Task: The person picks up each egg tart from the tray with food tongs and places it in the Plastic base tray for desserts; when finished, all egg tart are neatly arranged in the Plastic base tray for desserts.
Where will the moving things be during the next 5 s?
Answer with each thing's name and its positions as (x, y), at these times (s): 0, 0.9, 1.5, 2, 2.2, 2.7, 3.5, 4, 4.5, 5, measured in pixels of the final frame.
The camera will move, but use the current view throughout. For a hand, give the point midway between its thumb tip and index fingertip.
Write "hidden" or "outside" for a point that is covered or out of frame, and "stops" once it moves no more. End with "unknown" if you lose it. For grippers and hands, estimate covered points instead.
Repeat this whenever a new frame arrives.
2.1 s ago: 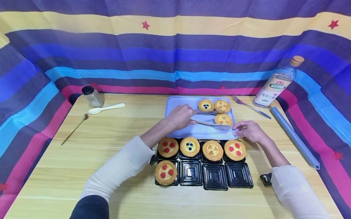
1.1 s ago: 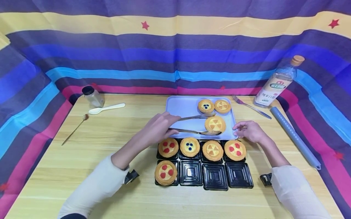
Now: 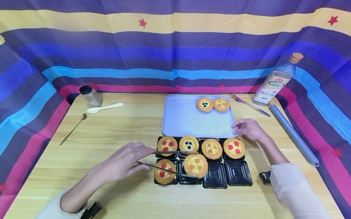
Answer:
metal food tongs: (162, 161) (158, 166) (157, 166) (162, 151) (167, 143) (181, 118) (184, 103) (186, 105) stops
egg tart with orange wedges: (196, 165) (191, 171) stops
left hand: (151, 161) (149, 167) (148, 167) (154, 152) (158, 144) (170, 119) (177, 107) (176, 108) stops

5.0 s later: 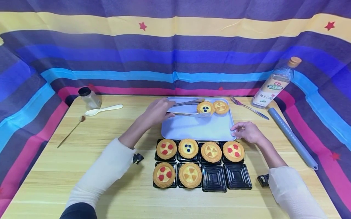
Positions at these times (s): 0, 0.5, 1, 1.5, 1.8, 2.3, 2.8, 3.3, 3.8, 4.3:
metal food tongs: (183, 109) (179, 116) (180, 134) (185, 157) (186, 167) (184, 170) (185, 168) (185, 169) (188, 164) (197, 135)
egg tart with blueberries: (206, 109) (205, 117) (211, 135) (218, 164) (218, 175) (215, 179) stops
left hand: (174, 111) (169, 118) (169, 136) (174, 158) (177, 166) (177, 170) (176, 169) (177, 171) (178, 164) (188, 136)

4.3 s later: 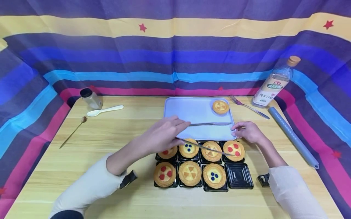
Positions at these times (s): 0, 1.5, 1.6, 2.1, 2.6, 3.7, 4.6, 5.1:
metal food tongs: (196, 134) (205, 105) (205, 105) (205, 105) (203, 106) (197, 134) (212, 166) (213, 165)
egg tart with orange wedges: (220, 107) (220, 107) (220, 107) (220, 107) (221, 107) (225, 138) (245, 175) (241, 174)
left hand: (187, 135) (198, 108) (198, 108) (198, 109) (195, 109) (185, 137) (203, 167) (205, 167)

